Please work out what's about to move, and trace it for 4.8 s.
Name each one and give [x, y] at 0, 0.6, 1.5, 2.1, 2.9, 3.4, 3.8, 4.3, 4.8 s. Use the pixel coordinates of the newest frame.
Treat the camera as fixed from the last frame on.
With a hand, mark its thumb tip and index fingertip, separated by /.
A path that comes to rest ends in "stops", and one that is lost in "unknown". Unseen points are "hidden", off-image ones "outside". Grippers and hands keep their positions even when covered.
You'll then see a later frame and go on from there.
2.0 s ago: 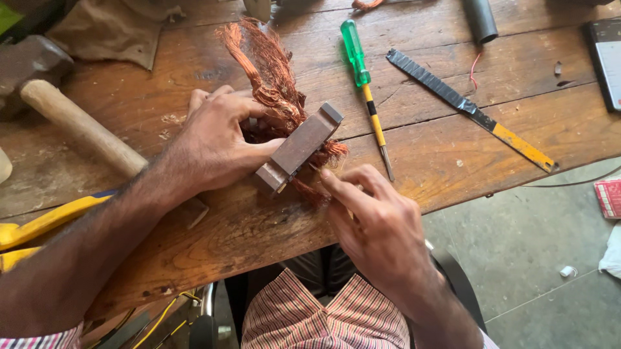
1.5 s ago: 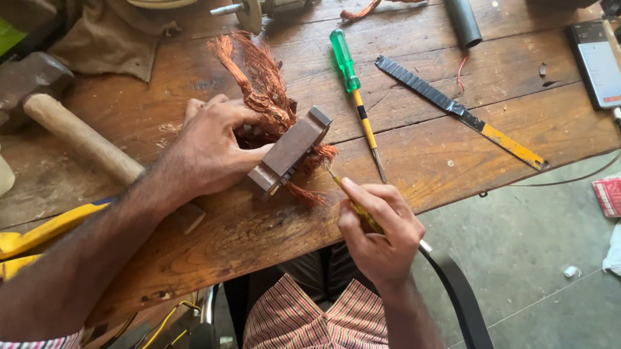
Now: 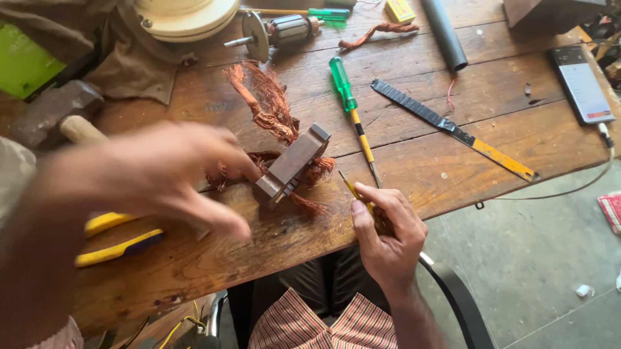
metal motor stator with frayed copper windings: [292, 163] [283, 163] [311, 136] [303, 141] [301, 141] [306, 146] [306, 142] [307, 146] [306, 148]
small yellow tester screwdriver: [364, 204] [365, 197] [358, 199] [342, 204] [341, 203] [337, 204] [339, 193] [322, 182] [323, 193]
left hand: [246, 235]/[258, 176] [290, 185]/[283, 177] [294, 150]/[295, 128] [256, 153]/[265, 134] [252, 160]/[250, 135] [264, 191]/[269, 132] [263, 182]/[310, 121] [263, 184]/[290, 156] [262, 186]/[290, 157]
right hand: [360, 200]/[363, 184] [360, 198]/[364, 180] [351, 202]/[354, 179] [333, 206]/[341, 184] [331, 202]/[339, 179] [327, 201]/[335, 175] [327, 190]/[328, 161] [302, 177]/[308, 161] [307, 193]/[306, 176]

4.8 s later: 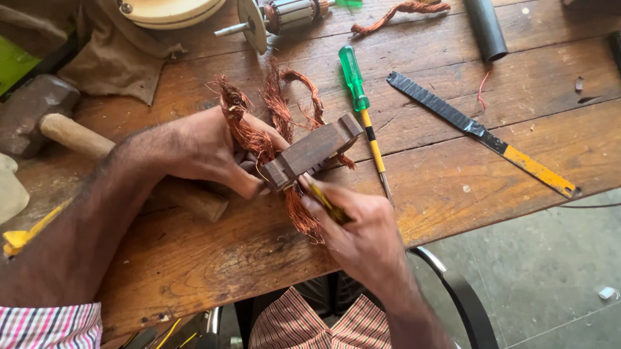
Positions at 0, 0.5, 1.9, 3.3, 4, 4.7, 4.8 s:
small yellow tester screwdriver: [327, 203] [348, 201] [338, 196] [338, 192] [339, 197] [330, 208] [322, 200]
left hand: [260, 194]/[292, 160] [260, 192]/[288, 159] [260, 194]/[300, 149] [266, 193]/[299, 159] [269, 203]/[285, 158] [268, 205]/[289, 168] [268, 204]/[288, 167]
right hand: [310, 202]/[309, 181] [328, 206]/[335, 167] [320, 189]/[320, 164] [318, 190]/[316, 169] [321, 192]/[320, 167] [316, 202]/[312, 173] [317, 204]/[310, 172]

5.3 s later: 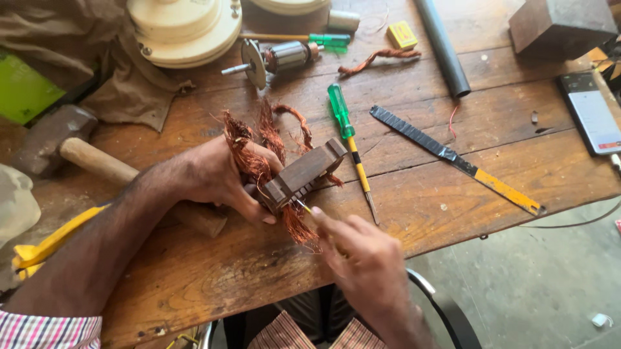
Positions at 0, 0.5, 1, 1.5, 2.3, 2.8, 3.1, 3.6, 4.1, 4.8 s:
small yellow tester screwdriver: [319, 219] [323, 221] [314, 217] [324, 224] [314, 219] [307, 214] [310, 225] [329, 225] [311, 216] [326, 229]
right hand: [320, 240]/[317, 207] [312, 220]/[308, 192] [324, 254]/[309, 203] [310, 221]/[303, 194] [311, 224]/[306, 197] [319, 256]/[310, 207] [312, 253]/[311, 210] [310, 221]/[308, 194] [310, 229]/[304, 201] [312, 226]/[312, 201]

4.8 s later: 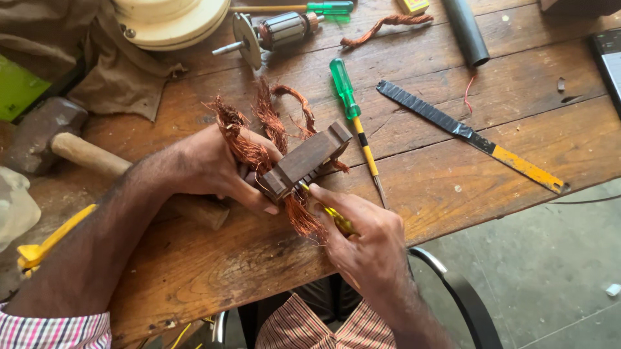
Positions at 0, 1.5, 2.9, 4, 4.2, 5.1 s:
metal motor stator with frayed copper windings: [306, 160] [305, 164] [307, 161] [306, 170] [310, 172] [314, 215]
small yellow tester screwdriver: [333, 214] [344, 226] [424, 191] [415, 192] stops
left hand: [268, 213]/[286, 178] [267, 216]/[283, 183] [267, 208]/[290, 160] [269, 218]/[275, 147] [275, 218]/[284, 147] [269, 246]/[283, 187]
right hand: [318, 212]/[316, 185] [333, 220]/[337, 202] [402, 172]/[405, 161] [386, 108]/[390, 83] [338, 23]/outside [328, 95]/[322, 59]

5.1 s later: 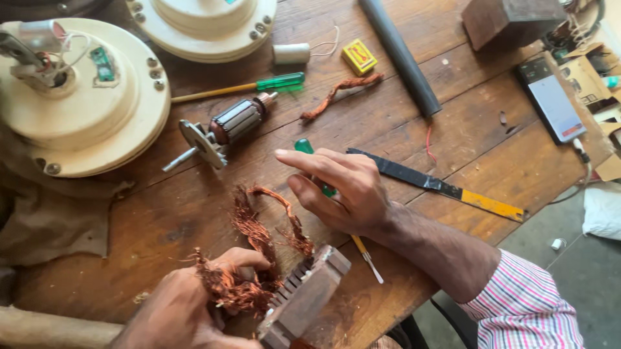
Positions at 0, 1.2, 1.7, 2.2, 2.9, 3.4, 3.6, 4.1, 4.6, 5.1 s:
metal motor stator with frayed copper windings: [304, 297] [288, 272] [289, 272] [290, 270] [289, 270] [290, 269] [289, 271] [289, 271] [289, 267] [277, 227]
left hand: outside/[264, 272] [241, 328]/[251, 273] [248, 324]/[257, 268] [242, 323]/[258, 271] [239, 317]/[263, 262] [244, 317]/[268, 236] [244, 318]/[262, 255] [246, 321]/[270, 259] [233, 315]/[249, 263] [243, 279]/[244, 226]
right hand: [296, 180]/[284, 151] [298, 276]/[303, 229] [300, 267]/[311, 228] [297, 265]/[305, 229] [297, 264]/[301, 231] [296, 265]/[300, 232] [297, 263]/[301, 231] [296, 262]/[300, 229] [296, 263]/[298, 227] [284, 222]/[293, 185]

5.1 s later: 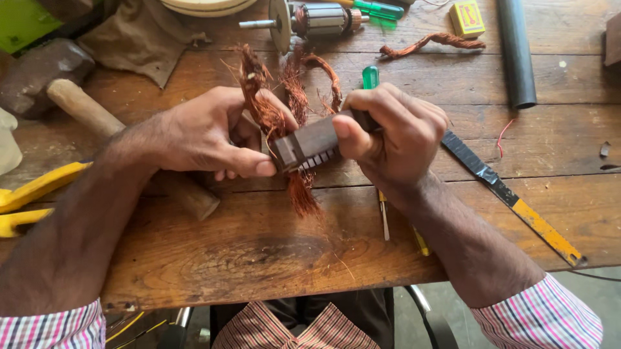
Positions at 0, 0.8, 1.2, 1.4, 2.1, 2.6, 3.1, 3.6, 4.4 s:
left hand: [269, 172]/[289, 135] [274, 180]/[306, 138] [269, 183]/[298, 136] [264, 181]/[301, 126] [267, 180]/[298, 128] [267, 180]/[289, 147] [264, 183]/[298, 145] [268, 181]/[300, 141] [268, 183]/[277, 164]
right hand: [332, 122]/[352, 110] [328, 123]/[350, 118] [362, 154]/[377, 140] [331, 177]/[361, 169] [308, 168]/[340, 165] [295, 171]/[317, 163] [318, 202]/[328, 185] [312, 204]/[329, 181] [302, 176]/[294, 135]

